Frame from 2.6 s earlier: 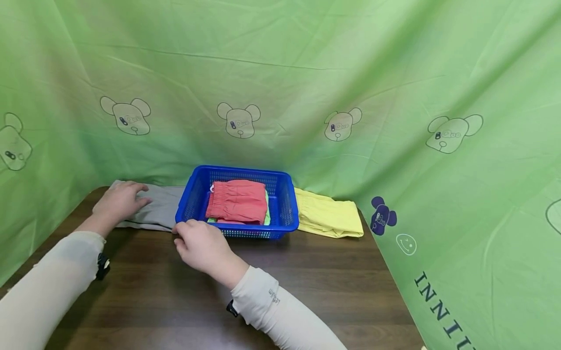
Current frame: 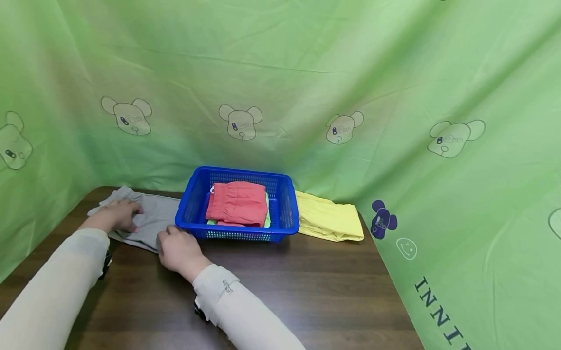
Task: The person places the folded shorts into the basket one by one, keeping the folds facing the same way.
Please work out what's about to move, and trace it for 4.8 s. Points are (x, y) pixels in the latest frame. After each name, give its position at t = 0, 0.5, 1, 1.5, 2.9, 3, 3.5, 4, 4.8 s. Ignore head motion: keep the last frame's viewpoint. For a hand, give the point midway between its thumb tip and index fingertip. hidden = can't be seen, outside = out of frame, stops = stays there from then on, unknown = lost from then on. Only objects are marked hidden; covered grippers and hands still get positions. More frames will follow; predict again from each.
folded gray shorts: (146, 218) (144, 219) (141, 224) (137, 231) (132, 248) (132, 249) (133, 255) (136, 260) (149, 267)
left hand: (140, 224) (139, 224) (137, 228) (130, 235) (126, 252) (125, 253) (126, 259) (129, 264) (146, 270)
right hand: (164, 248) (162, 247) (158, 250) (150, 261) (144, 280) (144, 282) (147, 288) (151, 294) (168, 302)

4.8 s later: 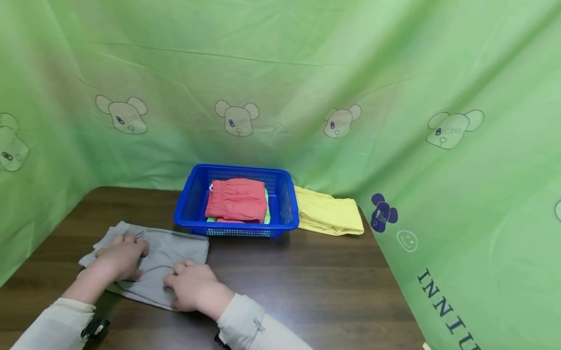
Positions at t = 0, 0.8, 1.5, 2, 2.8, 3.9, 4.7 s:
folded gray shorts: (150, 265) (168, 269) (188, 272) (202, 273) (216, 273) (234, 271) (235, 272)
left hand: (147, 269) (168, 272) (189, 277) (203, 279) (218, 279) (232, 284) (212, 260)
right hand: (171, 300) (196, 298) (219, 299) (234, 298) (252, 296) (271, 291) (270, 292)

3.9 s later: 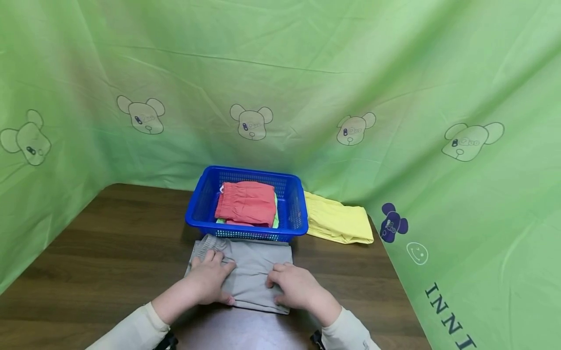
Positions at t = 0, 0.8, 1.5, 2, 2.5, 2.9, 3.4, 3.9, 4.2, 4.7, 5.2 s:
left hand: (239, 287) (220, 262) (218, 263) (212, 260) (205, 255) (204, 250) (206, 257) (209, 256) (210, 256) (211, 255) (220, 259)
right hand: (278, 297) (277, 298) (277, 287) (288, 271) (299, 265) (297, 265) (295, 267) (295, 267) stops

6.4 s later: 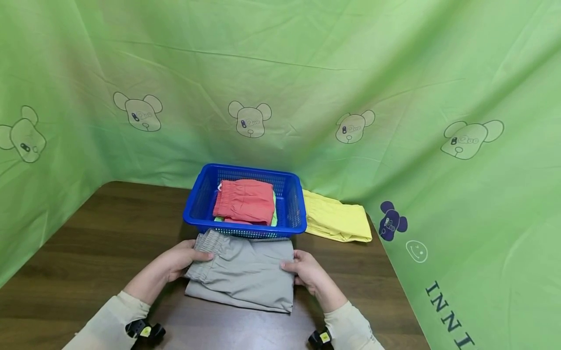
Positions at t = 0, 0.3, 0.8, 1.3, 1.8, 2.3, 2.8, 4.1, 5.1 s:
folded gray shorts: (243, 271) (242, 272) (241, 272) (240, 272) (240, 272) (240, 271) (241, 270) (244, 258) (247, 236)
left hand: (218, 254) (217, 253) (215, 254) (210, 253) (208, 251) (208, 250) (209, 249) (204, 234) (208, 216)
right hand: (285, 263) (285, 263) (286, 262) (286, 262) (287, 262) (289, 260) (291, 258) (297, 246) (298, 227)

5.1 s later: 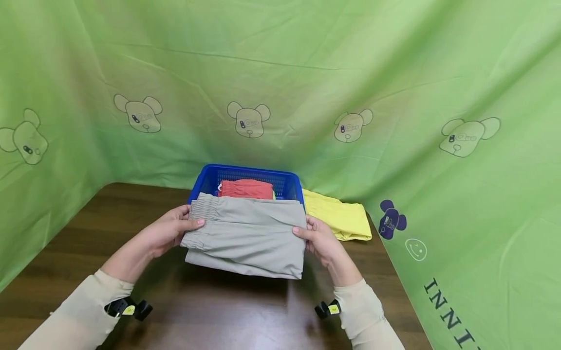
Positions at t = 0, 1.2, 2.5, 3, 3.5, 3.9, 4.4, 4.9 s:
folded gray shorts: (247, 235) (250, 210) (248, 191) (248, 193) (249, 196) stops
left hand: (208, 216) (215, 195) (215, 176) (214, 179) (215, 182) (217, 183) (216, 184) (217, 189)
right hand: (298, 226) (299, 205) (292, 187) (291, 190) (292, 192) (291, 194) stops

